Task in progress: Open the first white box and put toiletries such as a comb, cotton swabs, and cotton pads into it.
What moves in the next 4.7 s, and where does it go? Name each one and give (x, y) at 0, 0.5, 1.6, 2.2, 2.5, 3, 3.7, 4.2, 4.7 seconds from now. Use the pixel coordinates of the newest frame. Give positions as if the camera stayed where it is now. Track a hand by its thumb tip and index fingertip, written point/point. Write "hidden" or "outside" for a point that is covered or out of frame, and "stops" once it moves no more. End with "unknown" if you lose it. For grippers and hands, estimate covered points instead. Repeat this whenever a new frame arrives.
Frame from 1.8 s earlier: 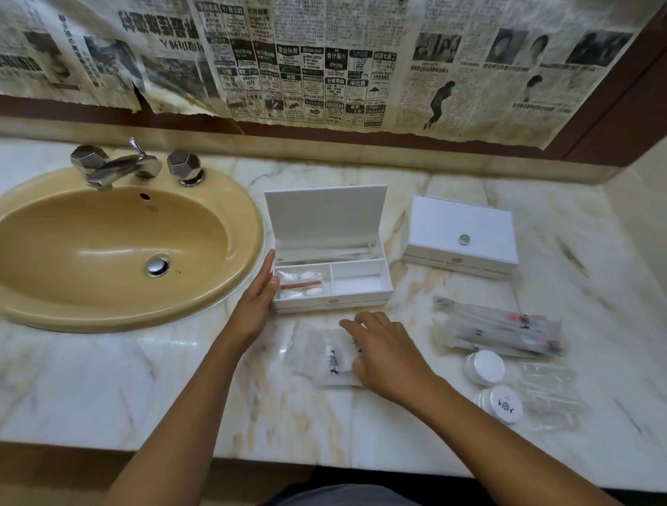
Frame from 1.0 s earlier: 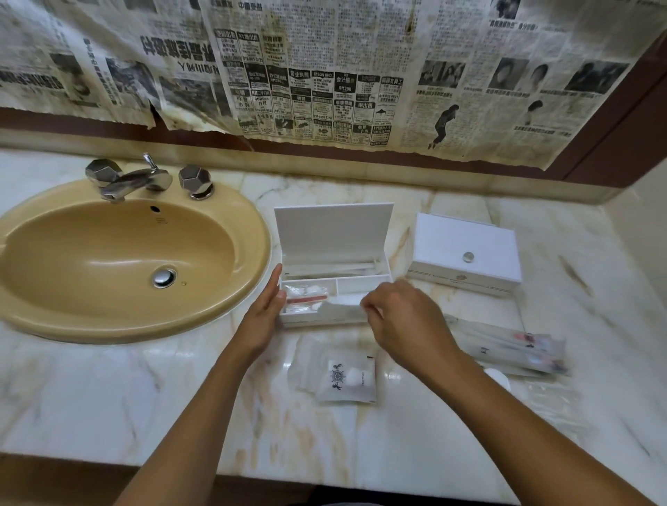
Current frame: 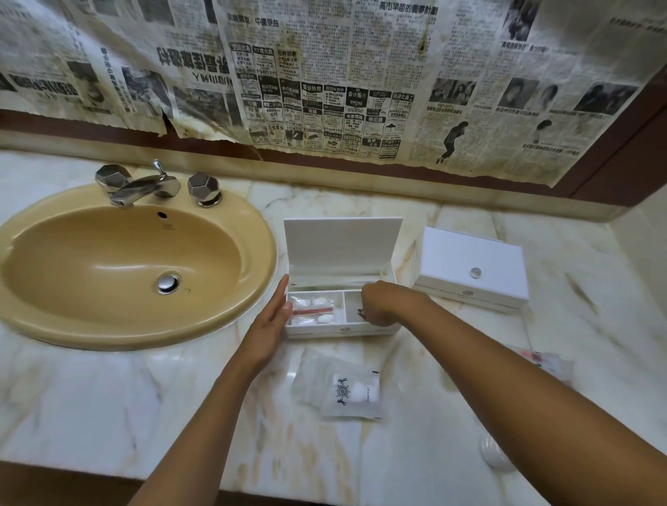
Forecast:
small frosted toiletry sachet: (355, 309) (368, 298) (368, 311) (368, 311) hidden hidden hidden hidden hidden
small frosted toiletry sachet: (352, 391) (352, 391) (342, 389) (341, 328) (357, 305) (354, 307) (356, 310) (368, 314) (368, 314)
right hand: (364, 308)/(375, 312) (315, 314)/(360, 328) (344, 403)/(340, 370) (364, 326)/(350, 325) (374, 299)/(369, 302) (367, 304)/(370, 314) (339, 309)/(340, 292) (331, 394)/(329, 346) (350, 386)/(338, 355)

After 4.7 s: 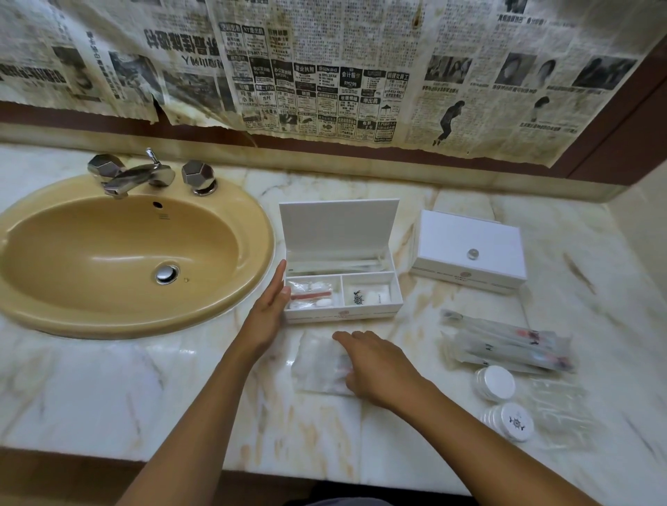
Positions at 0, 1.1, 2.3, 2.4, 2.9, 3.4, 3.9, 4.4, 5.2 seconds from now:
frosted cotton sachet with pink strip: (336, 373) (352, 288) (370, 292) (370, 292) (370, 292) hidden hidden hidden hidden
small frosted toiletry sachet: hidden (326, 386) (326, 386) (326, 386) (319, 379) (341, 301) (352, 291) (350, 284) (365, 290)
right hand: (350, 367)/(337, 338) (382, 294)/(367, 295) (325, 341)/(324, 323) (318, 360)/(316, 336) (345, 373)/(319, 356) (371, 289)/(352, 289) (371, 286)/(359, 284) (343, 284)/(368, 297) (330, 291)/(335, 279)

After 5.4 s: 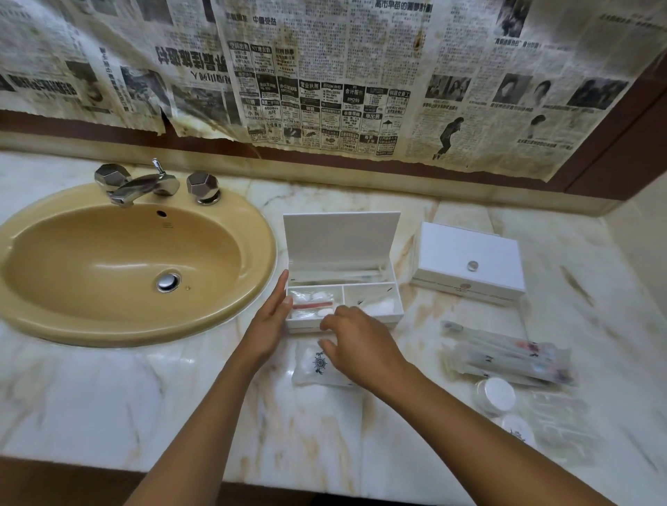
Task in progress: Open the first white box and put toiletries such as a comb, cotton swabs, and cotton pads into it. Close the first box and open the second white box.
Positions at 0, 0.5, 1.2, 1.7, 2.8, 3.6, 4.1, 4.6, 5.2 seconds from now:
small frosted toiletry sachet: (318, 364) (313, 367) (314, 347) (365, 270) (352, 293) (365, 306) (365, 306) hidden hidden
right hand: (322, 334)/(322, 322) (331, 372)/(318, 357) (335, 346)/(328, 352) (388, 270)/(381, 274) (329, 304)/(361, 321) (335, 223)/(337, 191) (364, 265)/(346, 267) (346, 302)/(343, 282) (373, 285)/(396, 269)

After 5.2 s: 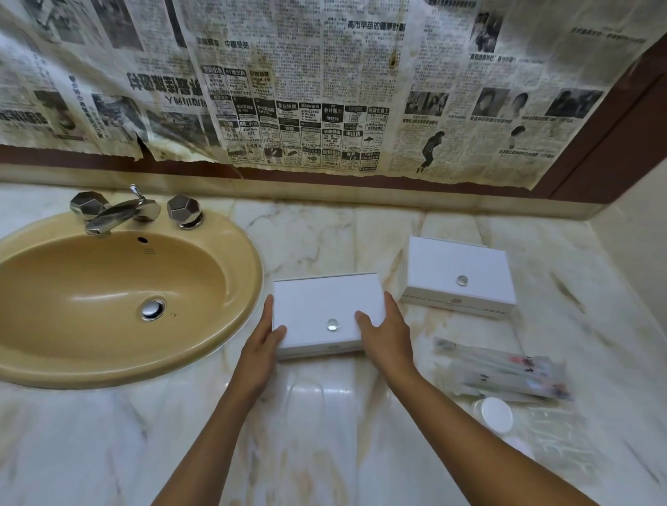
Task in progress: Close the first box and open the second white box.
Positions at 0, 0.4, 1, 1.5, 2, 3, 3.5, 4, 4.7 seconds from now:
white lidded box: (327, 313) (324, 283) (318, 247) stops
white lidded box: (460, 276) (460, 276) (460, 276) (460, 276) (454, 274) (401, 296) (343, 355) (341, 364) (336, 367)
left hand: (282, 324)/(272, 292) (278, 291)/(270, 264) (276, 252)/(275, 229) (280, 246)/(269, 223) (408, 242)/(406, 220) (355, 277)/(366, 254) (289, 350)/(295, 321) (285, 358)/(290, 328) (283, 372)/(293, 336)
right hand: (362, 308)/(385, 288) (356, 278)/(383, 262) (346, 245)/(373, 233) (385, 240)/(406, 221) (496, 256)/(523, 244) (441, 292)/(465, 269) (375, 360)/(394, 328) (373, 371)/(389, 336) (342, 354)/(346, 361)

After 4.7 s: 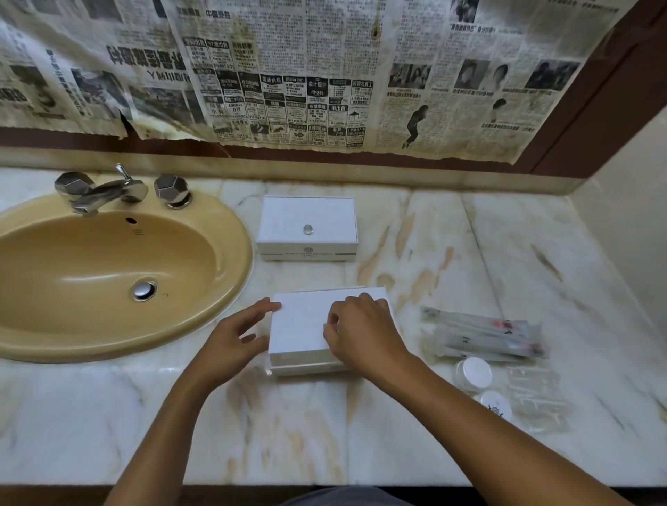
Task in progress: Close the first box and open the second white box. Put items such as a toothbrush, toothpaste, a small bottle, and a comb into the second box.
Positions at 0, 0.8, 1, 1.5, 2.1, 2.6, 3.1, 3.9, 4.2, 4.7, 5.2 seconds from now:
white lidded box: (325, 332) (349, 346) (354, 345) (359, 334) stops
wrapped toothbrush and toothpaste packet: (482, 321) (482, 321) (482, 321) (482, 321) (479, 314) (455, 245) (339, 290) (341, 319) (353, 320) (357, 316) (357, 316)
left hand: (274, 338)/(282, 304) (299, 290)/(305, 294) (301, 288)/(306, 292) (303, 286)/(303, 286) (301, 291)/(300, 291) stops
right hand: (330, 317)/(334, 325) (375, 243)/(373, 242) (428, 248)/(420, 235) (455, 309)/(447, 291) (461, 297)/(448, 296) (460, 224)/(450, 227) (341, 275)/(332, 281) (356, 309)/(349, 316) (383, 303)/(374, 309) (438, 309)/(428, 298) (440, 348)/(437, 320)

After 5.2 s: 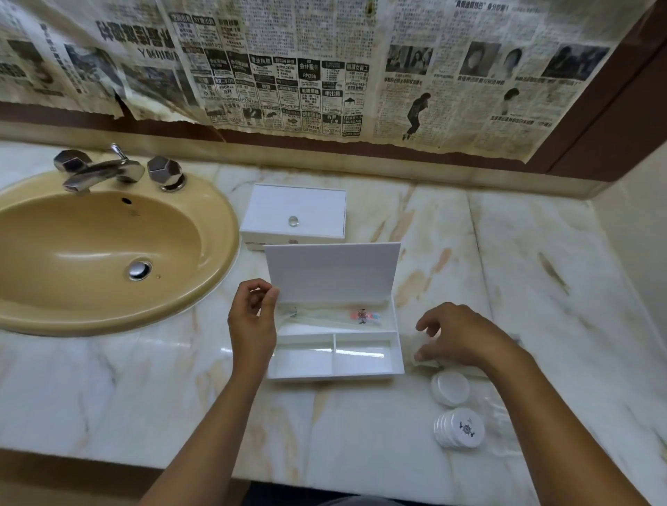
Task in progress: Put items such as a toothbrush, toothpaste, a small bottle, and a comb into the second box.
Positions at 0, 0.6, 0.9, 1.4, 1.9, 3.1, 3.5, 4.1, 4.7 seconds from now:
wrapped toothbrush and toothpaste packet: hidden (449, 324) (444, 297) (373, 260) (299, 312) (327, 325) (334, 326) stops
wrapped toothbrush and toothpaste packet: hidden hidden hidden hidden (488, 365) (488, 365) (488, 365) (479, 351) (443, 321)
right hand: (415, 357)/(417, 326) (440, 318)/(440, 336) (447, 286)/(437, 295) (368, 243)/(355, 242) (309, 297)/(305, 302) (288, 338)/(308, 332) (390, 308)/(379, 304) (434, 339)/(420, 328) (435, 297)/(423, 302)

